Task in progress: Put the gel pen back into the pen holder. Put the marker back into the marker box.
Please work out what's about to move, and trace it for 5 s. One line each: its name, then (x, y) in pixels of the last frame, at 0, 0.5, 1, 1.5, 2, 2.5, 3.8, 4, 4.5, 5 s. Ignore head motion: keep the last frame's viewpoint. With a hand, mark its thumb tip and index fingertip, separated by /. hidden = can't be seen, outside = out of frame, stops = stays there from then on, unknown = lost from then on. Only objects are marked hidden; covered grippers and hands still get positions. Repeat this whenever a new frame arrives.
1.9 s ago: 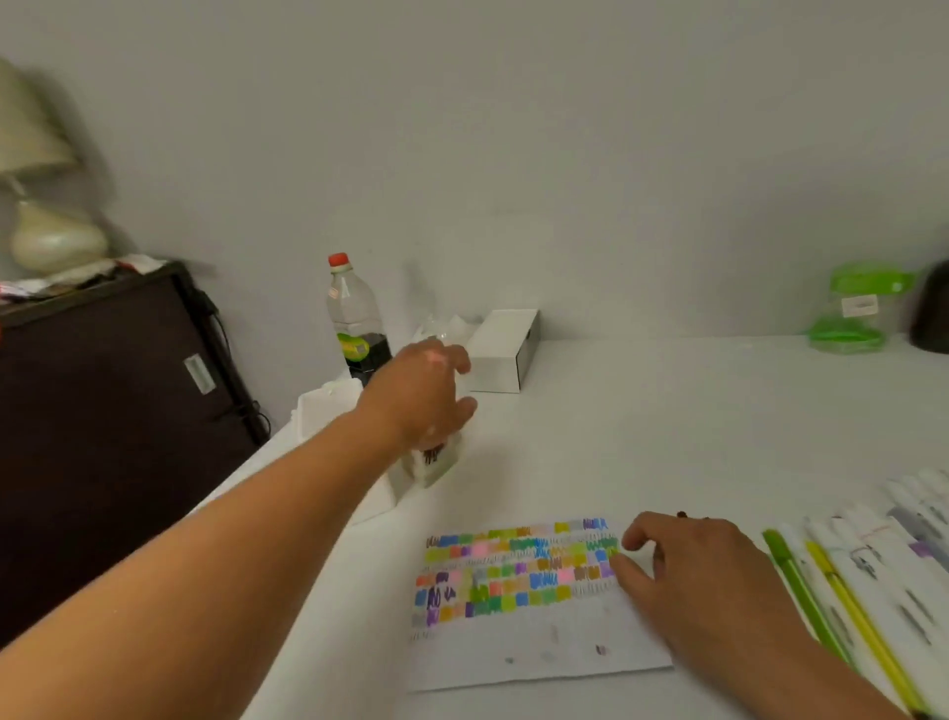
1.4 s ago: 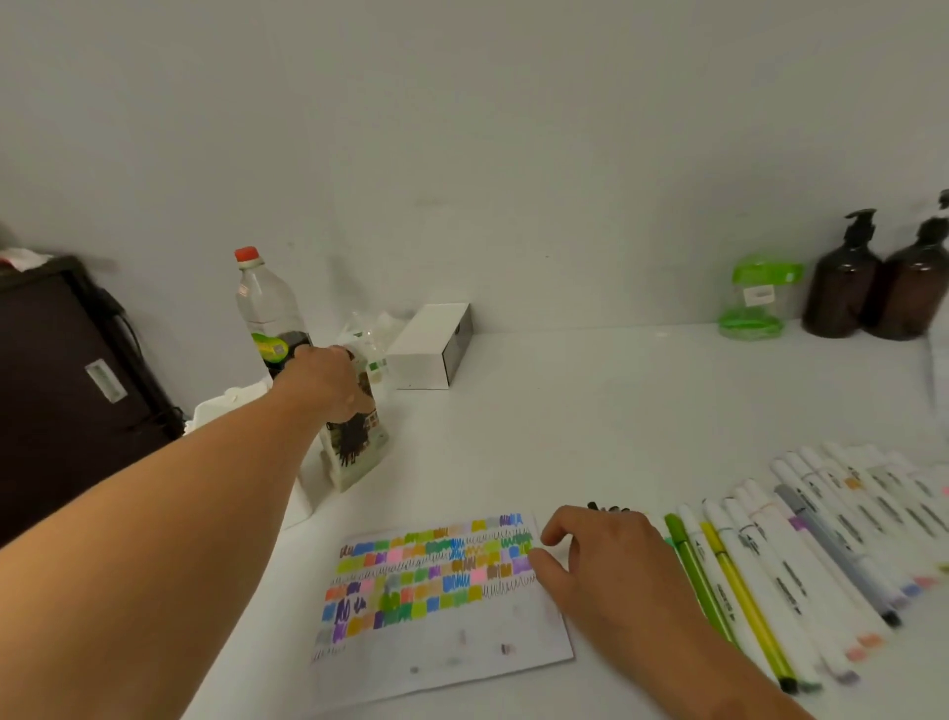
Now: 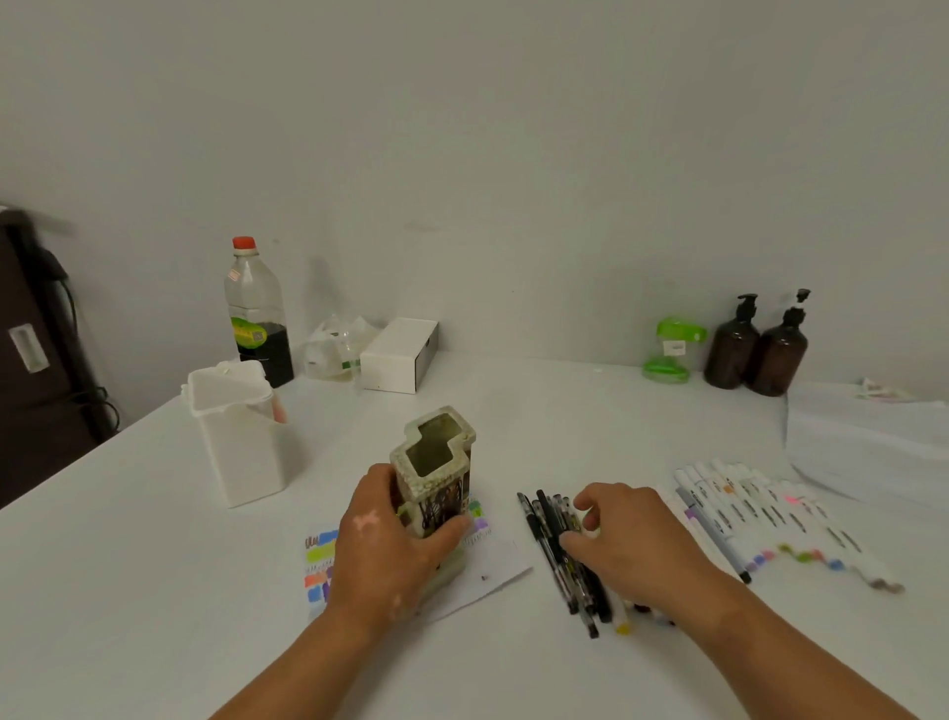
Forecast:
patterned ceramic pen holder: (436, 490) (438, 486) (436, 484) (435, 481) (435, 482) (429, 498) (437, 389) stops
bunch of black gel pens: (564, 558) (550, 555) (545, 560) (552, 551) (518, 336) (435, 408) (437, 344) stops
left hand: (465, 518)/(415, 469) (469, 520)/(423, 475) (463, 523)/(422, 474) (465, 523)/(426, 475) (466, 521)/(424, 472) (464, 522)/(424, 483) (459, 399)/(421, 381) (460, 399)/(419, 381) (300, 506)/(286, 502) (274, 445)/(243, 386)
right hand: (564, 527)/(572, 499) (521, 539)/(559, 533) (493, 545)/(531, 540) (517, 529)/(534, 534) (496, 305)/(510, 299) (415, 404)/(427, 401) (532, 483)/(542, 470) (529, 489)/(538, 476) (477, 533)/(487, 520) (449, 550)/(458, 534)

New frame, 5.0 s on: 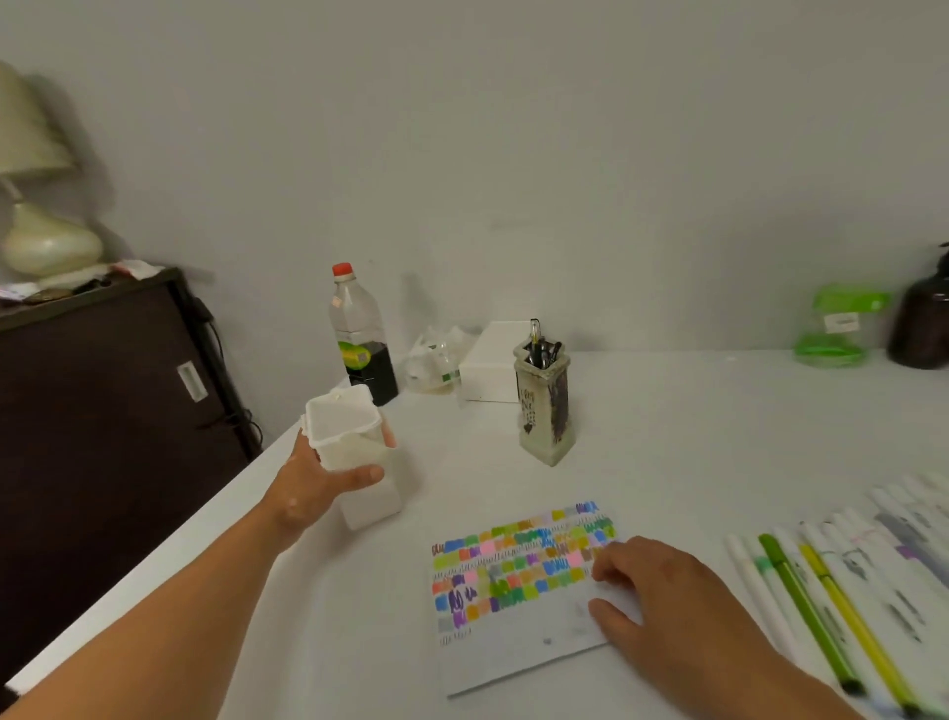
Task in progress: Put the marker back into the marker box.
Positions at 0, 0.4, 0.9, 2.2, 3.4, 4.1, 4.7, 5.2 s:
white plastic marker box: (353, 456) (425, 448) (696, 532) (639, 521) (672, 543) (739, 536) (745, 528) (743, 536)
bunch of green, yellow and white markers: (823, 612) (823, 612) (823, 612) (826, 614) (702, 422) (791, 503) (777, 478) (759, 480)
bunch of white markers with orange and purple tips: (897, 586) (897, 586) (897, 586) (897, 586) (897, 586) (897, 586) (904, 605) (916, 521)
left hand: (385, 475)/(352, 412) (458, 472)/(423, 404) (749, 589)/(664, 454) (688, 571)/(599, 456) (729, 587)/(626, 455) (792, 592)/(695, 451) (800, 585)/(705, 457) (793, 594)/(696, 451)
right hand: (580, 596)/(588, 575) (592, 597)/(593, 580) (828, 599)/(829, 574) (769, 608)/(794, 584) (635, 424)/(651, 389) (928, 432)/(922, 433) (846, 597)/(892, 585) (881, 537)/(881, 542)

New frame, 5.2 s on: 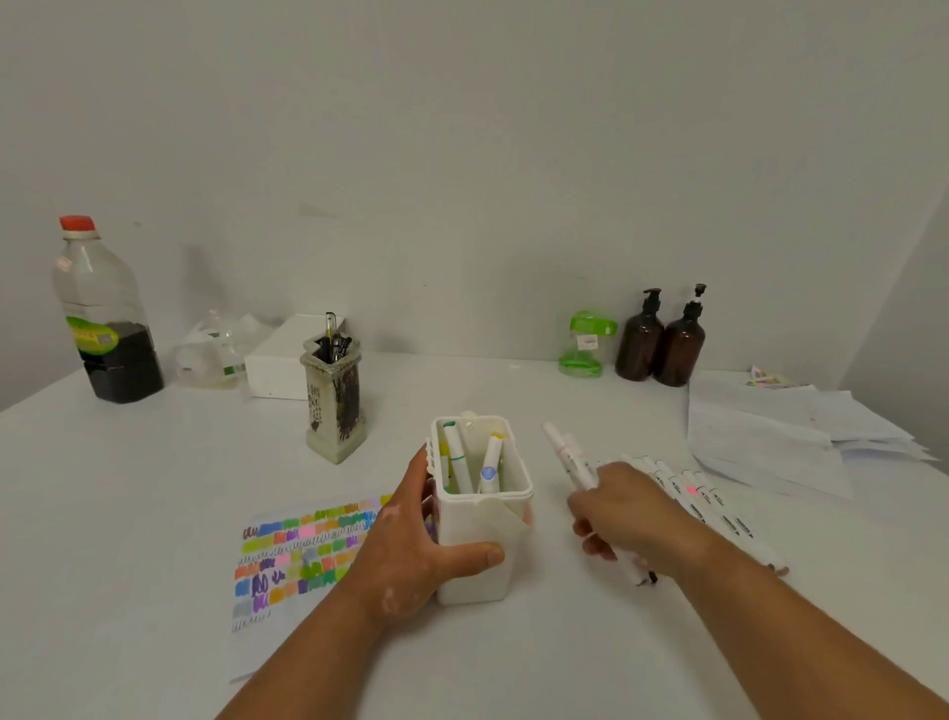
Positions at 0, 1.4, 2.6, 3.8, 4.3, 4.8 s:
white plastic marker box: (479, 512) (501, 519) (499, 526) (552, 505) (543, 505) (541, 510)
bunch of green, yellow and white markers: (472, 459) (488, 460) (474, 463) (527, 446) (518, 448) (515, 452)
bunch of white markers with orange and purple tips: (590, 487) (532, 478) hidden hidden hidden hidden
bunch of gray and white markers: hidden (620, 516) (522, 399) (583, 445) (568, 447) (563, 451)
bunch of white markers with pastel tips: (667, 482) (667, 482) hidden (662, 502) (614, 488) (654, 361)
left hand: (506, 556)/(453, 441) (538, 560)/(469, 439) (529, 565)/(465, 446) (583, 546)/(526, 443) (572, 551)/(511, 445) (568, 554)/(510, 440)
right hand: (577, 503)/(579, 507) (600, 521)/(632, 523) (474, 384)/(495, 412) (644, 517)/(672, 510) (616, 519)/(622, 512) (602, 379)/(602, 366)

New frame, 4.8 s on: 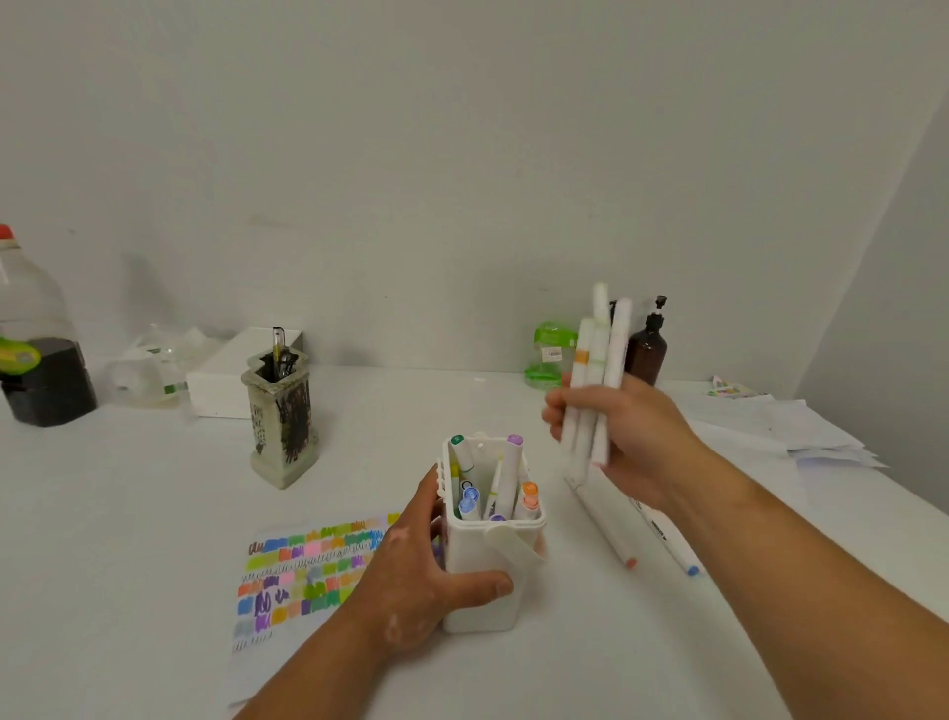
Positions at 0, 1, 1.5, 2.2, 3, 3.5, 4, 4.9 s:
white plastic marker box: (491, 537) (485, 545) (485, 544) (504, 501) (448, 487) (506, 487) (527, 487) (518, 500)
bunch of white markers with pastel tips: (596, 383) (501, 398) (545, 344) (542, 422) (441, 439) (500, 437) (522, 441) hidden
white marker with coral tip: (603, 524) (603, 524) (603, 524) (603, 524) (483, 562) (680, 474) (646, 502) (569, 400)
bunch of white markers with blue, pink and brown tips: (670, 542) (670, 542) (670, 542) (670, 542) (670, 542) (670, 542) (657, 522) (556, 397)
left hand: (517, 585)/(462, 462) (514, 587)/(452, 466) (513, 582)/(458, 466) (530, 559)/(479, 431) (476, 536)/(427, 432) (529, 549)/(480, 436) (554, 552)/(502, 437) (546, 558)/(487, 441)
right hand: (554, 398)/(555, 383) (478, 380)/(467, 397) (500, 340)/(521, 380) (505, 428)/(510, 433) (485, 535)/(502, 536) (684, 490)/(688, 498) (640, 532)/(644, 518) (508, 387)/(534, 332)

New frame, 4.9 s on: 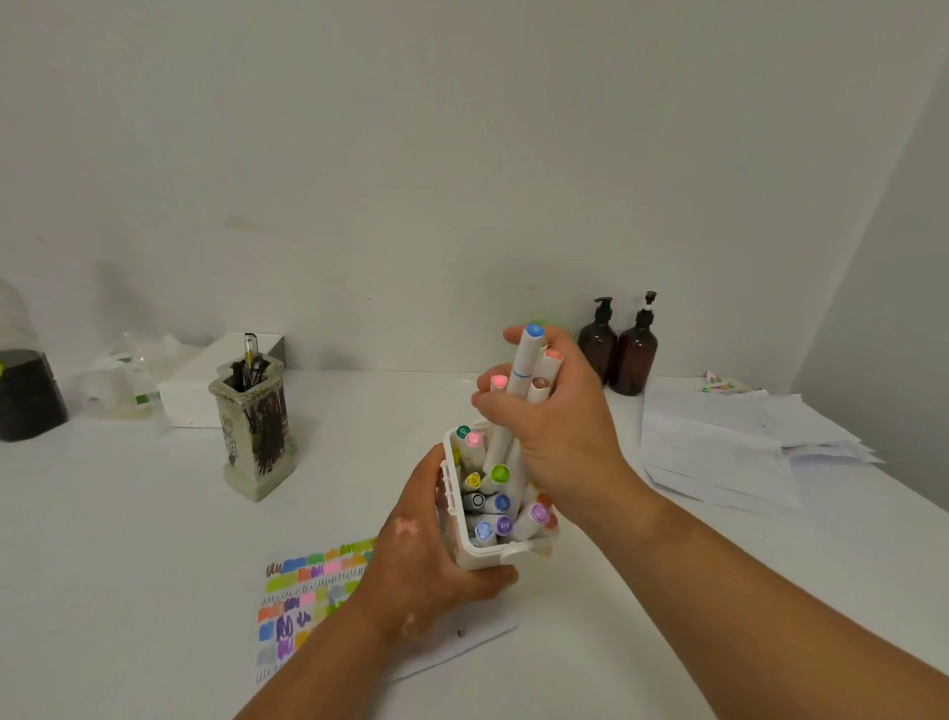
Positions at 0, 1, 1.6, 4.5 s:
white plastic marker box: (494, 512) (503, 514) (477, 531) (485, 508)
bunch of white markers with blue, pink and brown tips: (519, 408) (521, 409) (487, 415) (611, 346)
left hand: (523, 574)/(462, 450) (537, 571)/(481, 449) (515, 562)/(467, 450) (528, 613)/(485, 473)
right hand: (479, 394)/(505, 335) (480, 379)/(498, 375) (439, 367)/(456, 388) (580, 283)/(545, 316)

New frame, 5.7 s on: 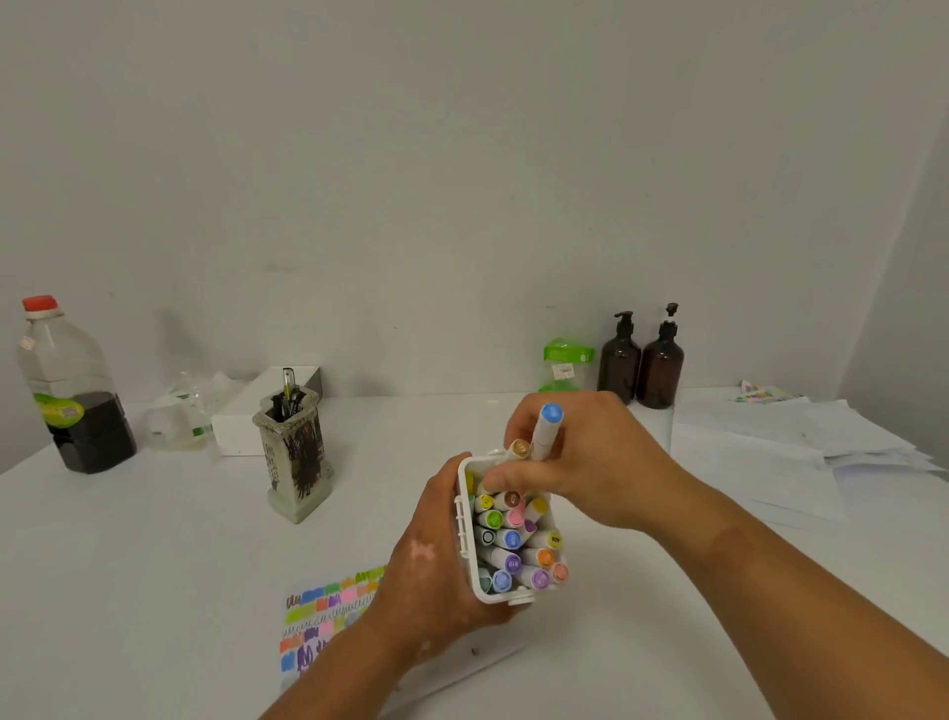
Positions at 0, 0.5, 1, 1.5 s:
white plastic marker box: hidden (500, 530) (508, 526) (458, 472)
bunch of white markers with blue, pink and brown tips: (537, 442) (524, 461) (491, 424) (469, 400)
right hand: (484, 476)/(501, 441) (527, 391)/(509, 400) (475, 417)/(472, 393) (560, 419)/(552, 430)

